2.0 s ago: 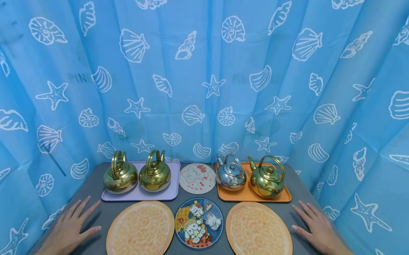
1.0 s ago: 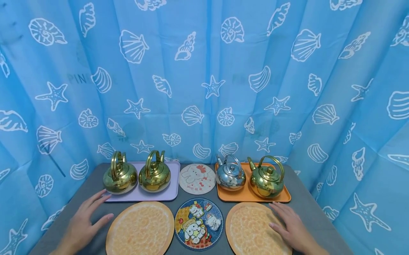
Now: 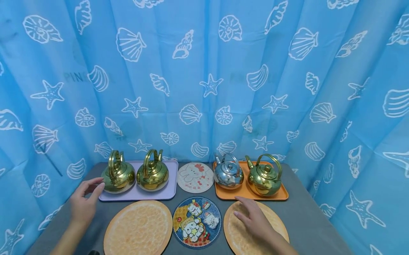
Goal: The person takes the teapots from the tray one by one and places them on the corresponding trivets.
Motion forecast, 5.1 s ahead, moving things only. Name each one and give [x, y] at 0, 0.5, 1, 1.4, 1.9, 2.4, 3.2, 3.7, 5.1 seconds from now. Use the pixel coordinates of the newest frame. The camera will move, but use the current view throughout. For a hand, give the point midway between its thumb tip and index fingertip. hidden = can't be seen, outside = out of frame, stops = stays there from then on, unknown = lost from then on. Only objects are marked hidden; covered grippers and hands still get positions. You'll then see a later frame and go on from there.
gold teapot: [118, 177] [118, 177] [118, 177] [118, 177] [118, 177] [118, 177] [119, 177] [120, 178] [121, 190]
left hand: [107, 181] [103, 172] [104, 164] [107, 159] [109, 157] [114, 155] [117, 157] [118, 159] [118, 169]
right hand: [238, 204] [224, 201] [209, 197] [200, 196] [188, 194] [180, 193] stops

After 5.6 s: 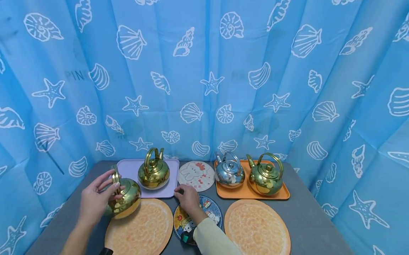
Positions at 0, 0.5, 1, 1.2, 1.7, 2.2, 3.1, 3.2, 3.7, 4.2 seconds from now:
gold teapot: [123, 198] [131, 204] [134, 210] [135, 211] [136, 214] [137, 217] stops
left hand: [120, 176] [128, 183] [132, 191] [133, 193] [137, 197] [138, 199] [128, 200] [126, 199] [115, 193] [111, 189]

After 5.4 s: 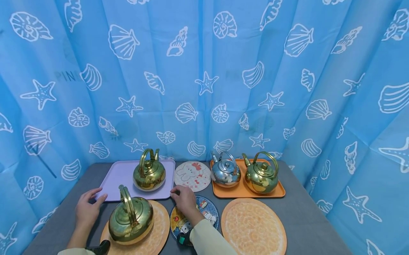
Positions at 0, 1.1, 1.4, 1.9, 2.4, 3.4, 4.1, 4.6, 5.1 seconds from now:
right hand: [174, 193] [174, 194] [174, 193] [169, 183] [162, 170] [149, 161] [148, 163] [151, 164] [154, 163]

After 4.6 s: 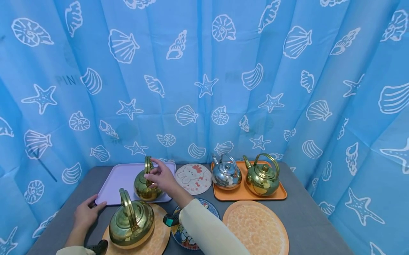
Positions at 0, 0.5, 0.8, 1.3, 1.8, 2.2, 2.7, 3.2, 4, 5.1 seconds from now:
gold teapot: [149, 183] [152, 183] [154, 183] [156, 182] [156, 181] [156, 182] [156, 184] [157, 183] [161, 179] [169, 175]
right hand: [151, 166] [154, 165] [156, 165] [160, 164] [160, 164] [160, 164] [160, 165] [163, 165] [169, 161] [176, 157]

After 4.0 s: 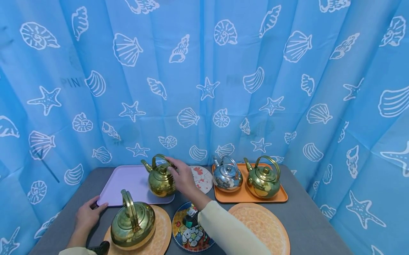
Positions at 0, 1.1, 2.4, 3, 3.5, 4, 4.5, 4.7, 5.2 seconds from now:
gold teapot: [163, 180] [171, 177] [183, 177] [188, 176] [191, 175] stops
right hand: [170, 162] [178, 159] [189, 160] [194, 159] [198, 159] [201, 158] [202, 158] [202, 158] [205, 161]

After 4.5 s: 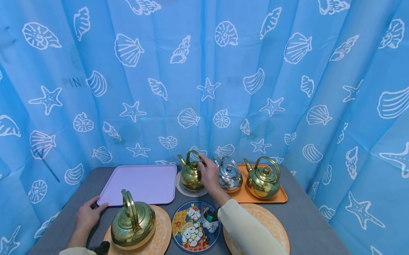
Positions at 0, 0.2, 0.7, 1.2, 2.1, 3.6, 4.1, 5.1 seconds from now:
right hand: [203, 158] [203, 159] [205, 161] [209, 169] [227, 185] [267, 201] [280, 200] [285, 194]

